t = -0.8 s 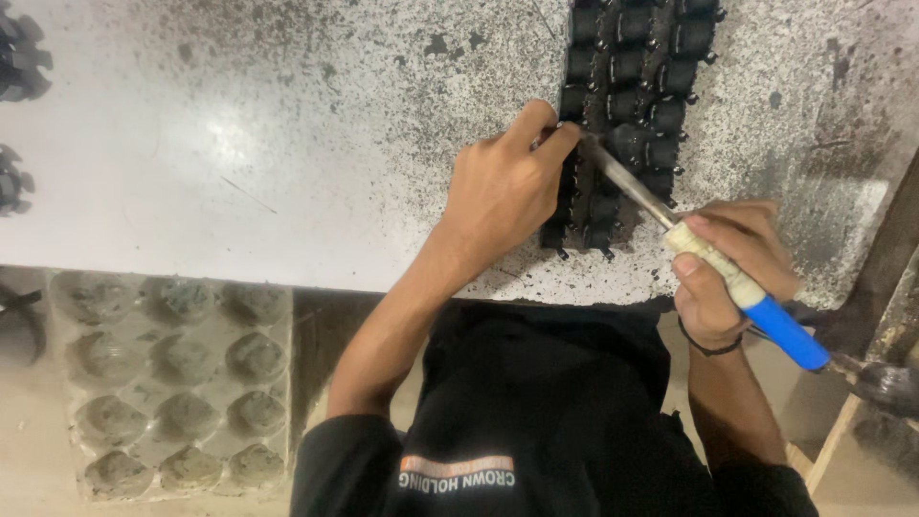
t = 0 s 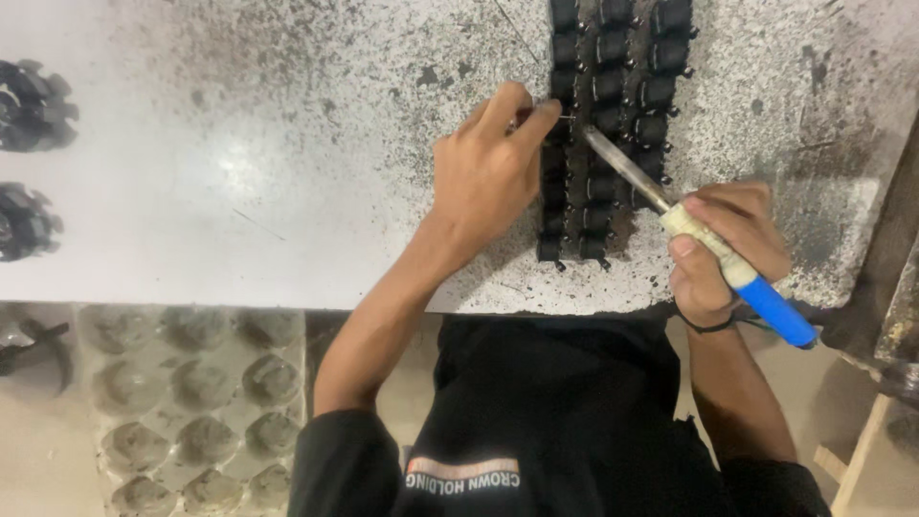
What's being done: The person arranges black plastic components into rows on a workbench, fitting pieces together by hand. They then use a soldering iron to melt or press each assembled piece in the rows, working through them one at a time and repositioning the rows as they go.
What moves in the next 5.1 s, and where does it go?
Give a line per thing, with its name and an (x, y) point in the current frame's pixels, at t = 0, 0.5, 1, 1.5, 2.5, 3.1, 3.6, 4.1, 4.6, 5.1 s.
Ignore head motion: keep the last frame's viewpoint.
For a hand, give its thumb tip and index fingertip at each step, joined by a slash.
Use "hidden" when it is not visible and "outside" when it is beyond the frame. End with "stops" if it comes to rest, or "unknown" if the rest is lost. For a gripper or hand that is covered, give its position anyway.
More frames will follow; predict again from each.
soldering iron with blue and cream handle: (699, 238) (701, 231) (697, 238) (705, 234) (749, 202) (702, 210) (713, 196) (709, 197) (710, 196) (843, 160)
thin solder wire: (560, 116) (560, 110) (563, 117) (550, 121) hidden (562, 89) (575, 82) (573, 80) (571, 84) (574, 94)
left hand: (541, 115)/(566, 89) (562, 145)/(563, 126) (553, 153)/(560, 125) (553, 140)/(562, 122) (556, 136)/(570, 130) (539, 110)/(562, 94) (548, 95)/(566, 91) (554, 95)/(568, 86) (567, 87)/(569, 73) (578, 82)/(572, 87)
right hand: (685, 237)/(696, 201) (690, 236)/(702, 201) (689, 239)/(703, 210) (692, 241)/(704, 208) (751, 211)/(766, 179) (691, 214)/(712, 183) (711, 203)/(719, 167) (710, 204)/(720, 166) (707, 201)/(739, 172) (812, 171)/(830, 129)

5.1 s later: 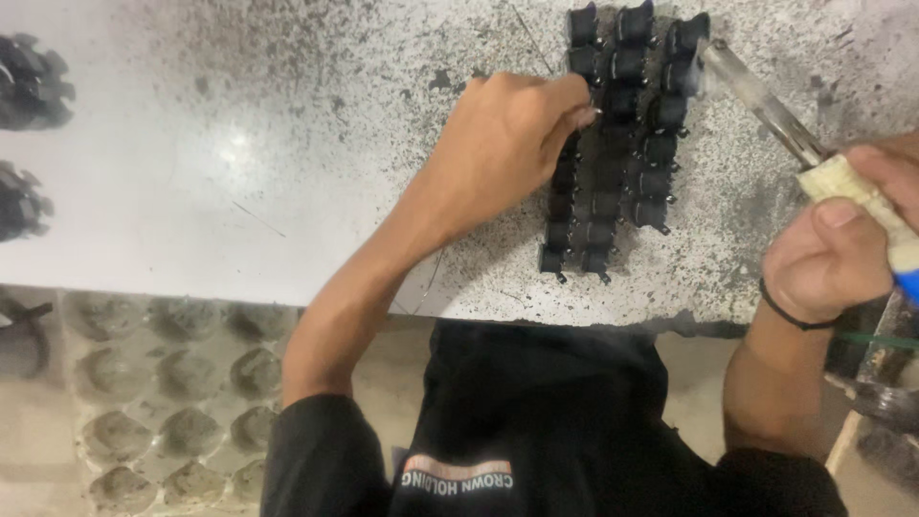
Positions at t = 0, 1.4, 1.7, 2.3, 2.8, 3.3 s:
soldering iron with blue and cream handle: (844, 190) (738, 172) (728, 175) (725, 169) (743, 126) (737, 129)
thin solder wire: (589, 108) (577, 57) (579, 54) (576, 44) outside (591, 18)
left hand: (594, 96)/(587, 101) (567, 90)/(583, 70) (573, 80)/(582, 68) (585, 64)/(582, 58) outside (569, 32)/(587, 22)
right hand: (814, 198)/(833, 159) (721, 184)/(739, 144) (720, 181)/(739, 140) (717, 178)/(746, 142) (733, 134)/(751, 90) (720, 137)/(765, 110)

